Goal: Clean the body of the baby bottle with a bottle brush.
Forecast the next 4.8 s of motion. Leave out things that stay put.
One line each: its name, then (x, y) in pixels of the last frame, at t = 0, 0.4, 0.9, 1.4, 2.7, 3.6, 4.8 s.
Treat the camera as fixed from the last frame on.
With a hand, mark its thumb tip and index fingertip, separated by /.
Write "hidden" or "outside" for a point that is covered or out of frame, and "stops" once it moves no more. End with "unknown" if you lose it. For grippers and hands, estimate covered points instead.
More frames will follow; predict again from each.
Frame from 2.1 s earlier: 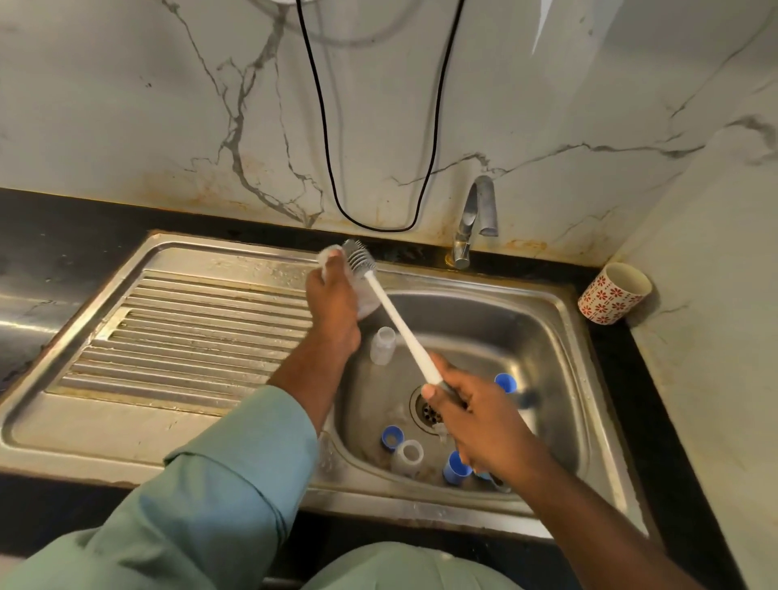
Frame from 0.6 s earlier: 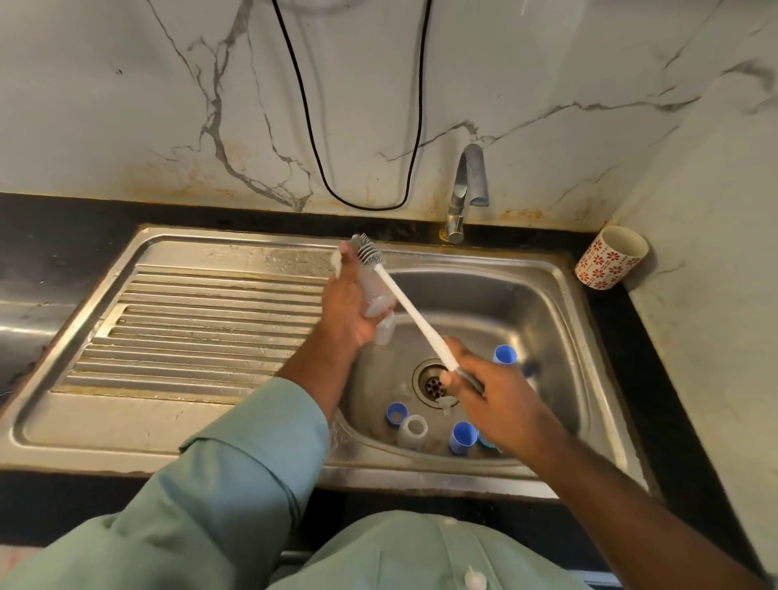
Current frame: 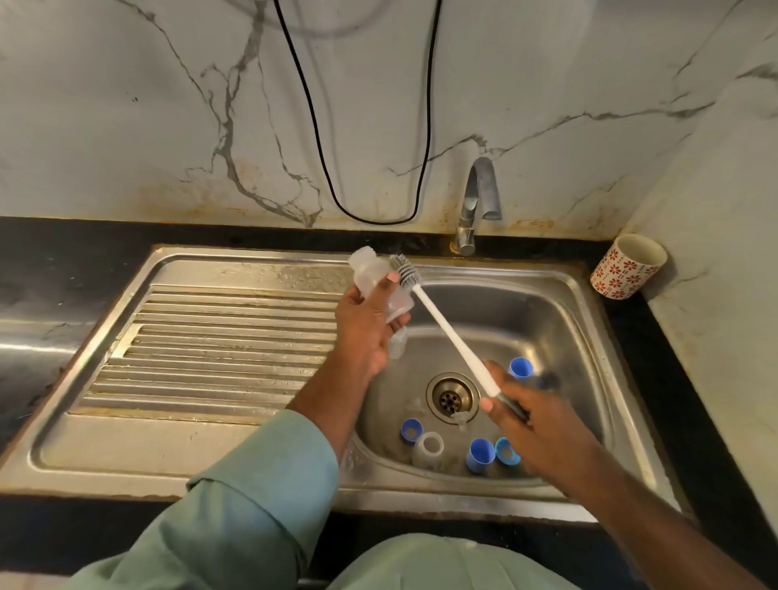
white and grey bottle brush: (477, 369) (466, 351) (463, 370) (472, 353) (441, 369) (459, 362) (449, 374)
translucent baby bottle: (381, 283) (388, 288) (361, 285) (383, 288) (355, 277) (379, 283) (328, 269)
left hand: (398, 279)/(385, 277) (404, 263)/(386, 272) (356, 266)/(356, 271) (370, 254)/(383, 269) (332, 268)/(344, 273) (351, 250)/(369, 260) (296, 240)/(318, 257)
right hand: (482, 399)/(472, 361) (469, 380)/(461, 342) (472, 400)/(463, 391) (477, 383)/(466, 343) (450, 405)/(436, 356) (465, 394)/(456, 368) (458, 408)/(443, 360)

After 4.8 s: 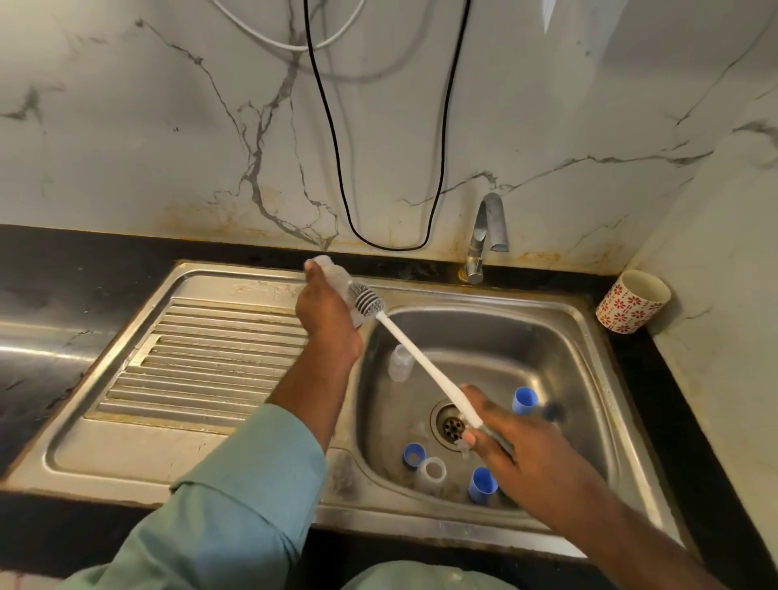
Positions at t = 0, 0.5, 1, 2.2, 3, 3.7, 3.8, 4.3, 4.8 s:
white and grey bottle brush: (455, 395) (447, 361) (448, 376) (460, 367) (448, 383) (466, 373) (462, 383) (467, 381) (462, 366)
translucent baby bottle: (343, 290) (367, 294) (345, 293) (351, 285) (346, 282) (377, 286) (365, 283) (374, 285) (379, 278)
left hand: (315, 262)/(334, 279) (357, 267)/(365, 283) (336, 264)/(343, 280) (339, 255)/(364, 274) (340, 260)/(347, 284) (366, 264)/(368, 286) (359, 261)/(364, 282) (364, 268)/(374, 284) (367, 257)/(374, 278)
right hand: (462, 430)/(449, 382) (455, 389)/(446, 371) (457, 403)/(444, 369) (471, 394)/(460, 383) (455, 405)/(449, 368) (468, 397)/(465, 362) (464, 406)/(457, 375) (464, 404)/(461, 361) (459, 391)/(468, 332)

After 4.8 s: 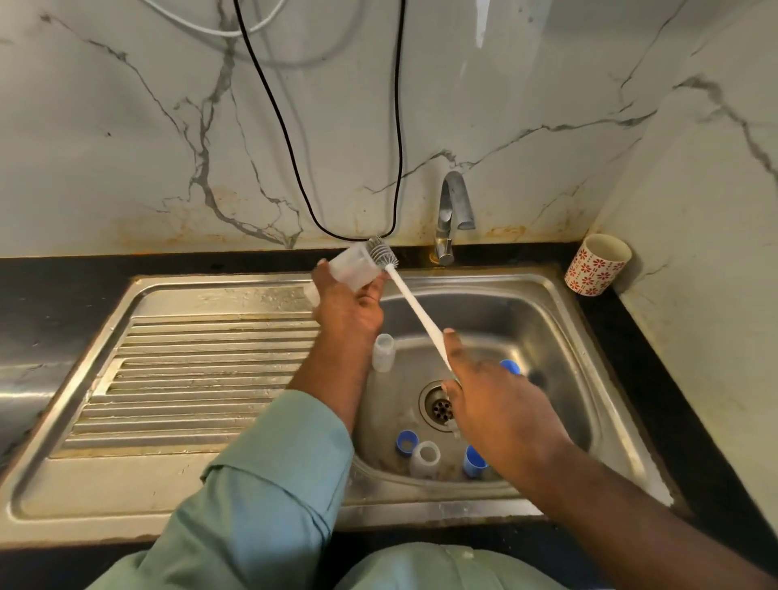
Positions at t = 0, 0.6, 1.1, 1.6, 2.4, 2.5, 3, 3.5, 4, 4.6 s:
white and grey bottle brush: (442, 349) (440, 334) (455, 327) (472, 346) (556, 364) (551, 364) (540, 358) (516, 365) (525, 383) (504, 369)
translucent baby bottle: (348, 271) (355, 260) (373, 265) (395, 278) (466, 327) (475, 341) (483, 351) stops
translucent baby bottle: (383, 353) (383, 353) (383, 353) (383, 353) (383, 353) (383, 353) (383, 353) (380, 339) (377, 322) (400, 321)
left hand: (335, 252)/(345, 272) (348, 241)/(340, 267) (364, 245)/(353, 270) (391, 255)/(379, 279) (486, 339)/(469, 316) (487, 353)/(477, 329) (492, 366)/(475, 328) (392, 355)/(395, 339) (392, 305)/(381, 311) (410, 315)/(382, 301)
right hand: (442, 374)/(445, 315) (447, 366)/(442, 300) (454, 354)/(457, 298) (474, 372)/(475, 328) (552, 379)/(554, 355) (549, 380)/(552, 362) (537, 377)/(543, 351) (517, 390)/(516, 354) (549, 413)/(534, 359) (572, 409)/(526, 355)

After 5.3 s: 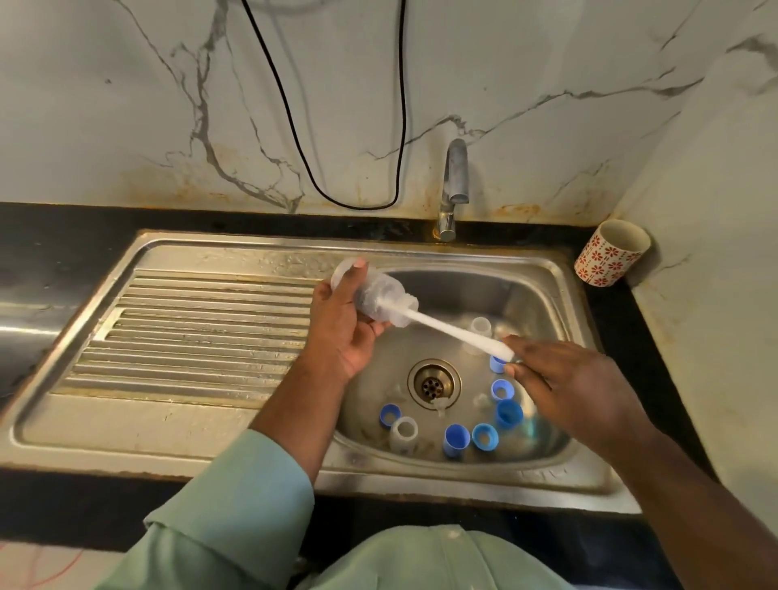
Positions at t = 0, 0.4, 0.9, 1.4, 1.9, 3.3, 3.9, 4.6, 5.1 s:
white and grey bottle brush: (486, 344) (498, 380) (476, 380) (476, 379) (467, 336) (430, 319) (442, 289) (435, 284) (425, 313)
translucent baby bottle: (376, 293) (378, 308) (373, 306) (396, 301) (379, 276) (337, 277) (324, 267) (316, 246) (326, 251)
left hand: (372, 265)/(360, 270) (369, 285)/(357, 287) (355, 284)/(356, 281) (381, 281)/(379, 274) (364, 259)/(363, 256) (316, 257)/(315, 260) (305, 243)/(309, 250) (298, 232)/(269, 241) (311, 227)/(282, 231)
right hand: (510, 372)/(498, 339) (518, 391)/(516, 411) (504, 400)/(496, 418) (494, 401)/(489, 416) (485, 359)/(476, 362) (453, 340)/(451, 307) (471, 309)/(490, 290) (464, 296)/(465, 273) (448, 334)/(454, 351)

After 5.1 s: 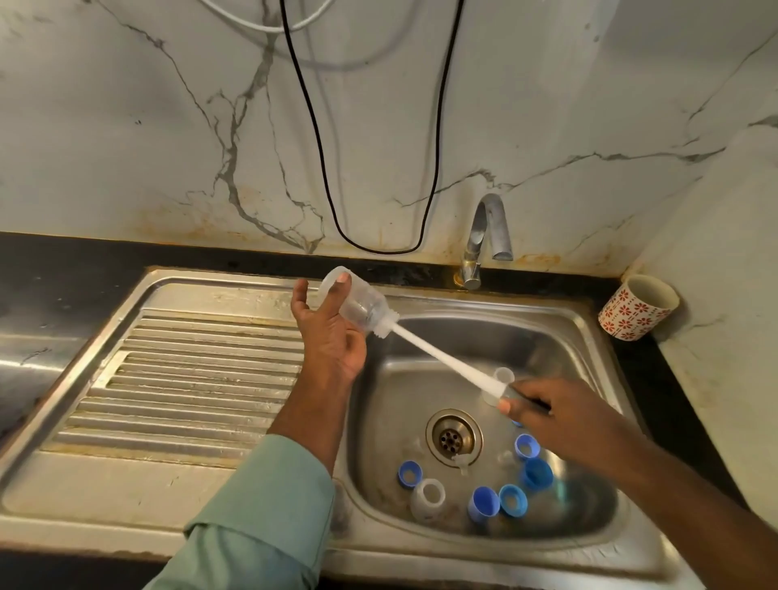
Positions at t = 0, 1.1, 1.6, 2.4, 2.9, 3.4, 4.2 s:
white and grey bottle brush: (472, 375) (474, 389) (454, 391) (465, 392) (449, 399) (472, 335) (409, 370)
translucent baby bottle: (357, 300) (369, 318) (348, 307) (354, 314) (352, 300) (340, 307) (297, 291)
left hand: (349, 279)/(313, 279) (337, 264)/(361, 290) (323, 269)/(339, 272) (331, 265)/(363, 277) (319, 266)/(356, 271) (307, 277)/(316, 276) (255, 273)/(263, 282)
right hand: (499, 400)/(505, 419) (505, 415)/(499, 407) (479, 418)/(488, 446) (499, 422)/(500, 430) (481, 420)/(465, 446) (511, 340)/(509, 334) (418, 410)/(427, 400)

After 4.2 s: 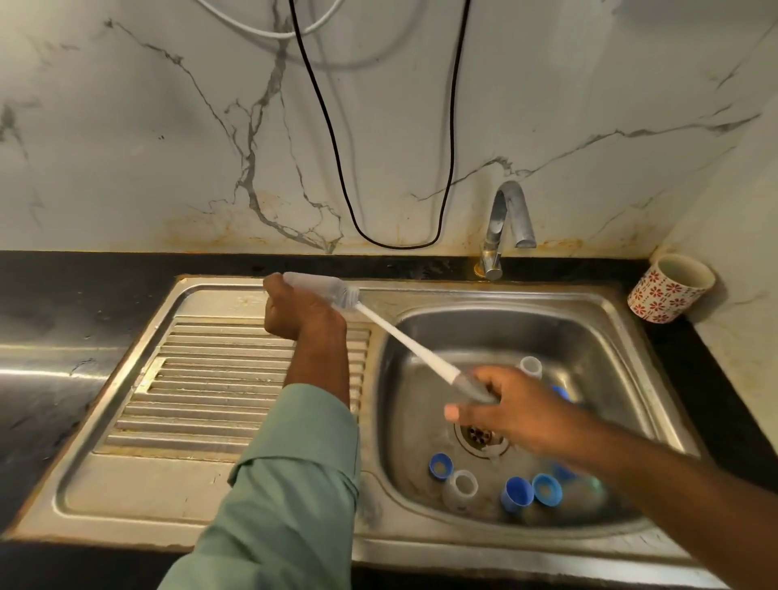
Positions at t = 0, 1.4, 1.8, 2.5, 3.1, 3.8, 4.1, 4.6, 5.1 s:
white and grey bottle brush: (436, 362) (496, 355) (486, 356) (520, 335) (508, 349) (505, 358) (507, 351) (503, 352) (533, 344)
translucent baby bottle: (321, 291) (389, 308) (384, 282) (399, 296) (401, 296) (402, 291) (408, 295) (407, 289) (411, 303)
left hand: (280, 276)/(288, 284) (361, 266)/(377, 268) (346, 249)/(378, 253) (366, 261)/(390, 271) (371, 254)/(395, 267) (374, 252)/(401, 259) (374, 253)/(405, 265) (377, 248)/(397, 259) (382, 262)/(394, 279)
right hand: (448, 402)/(456, 392) (526, 363)/(535, 386) (524, 372)/(514, 399) (552, 349)/(560, 370) (546, 375)/(552, 391) (532, 387)/(529, 406) (534, 380)/(531, 394) (530, 378)/(527, 378) (568, 371)/(559, 323)

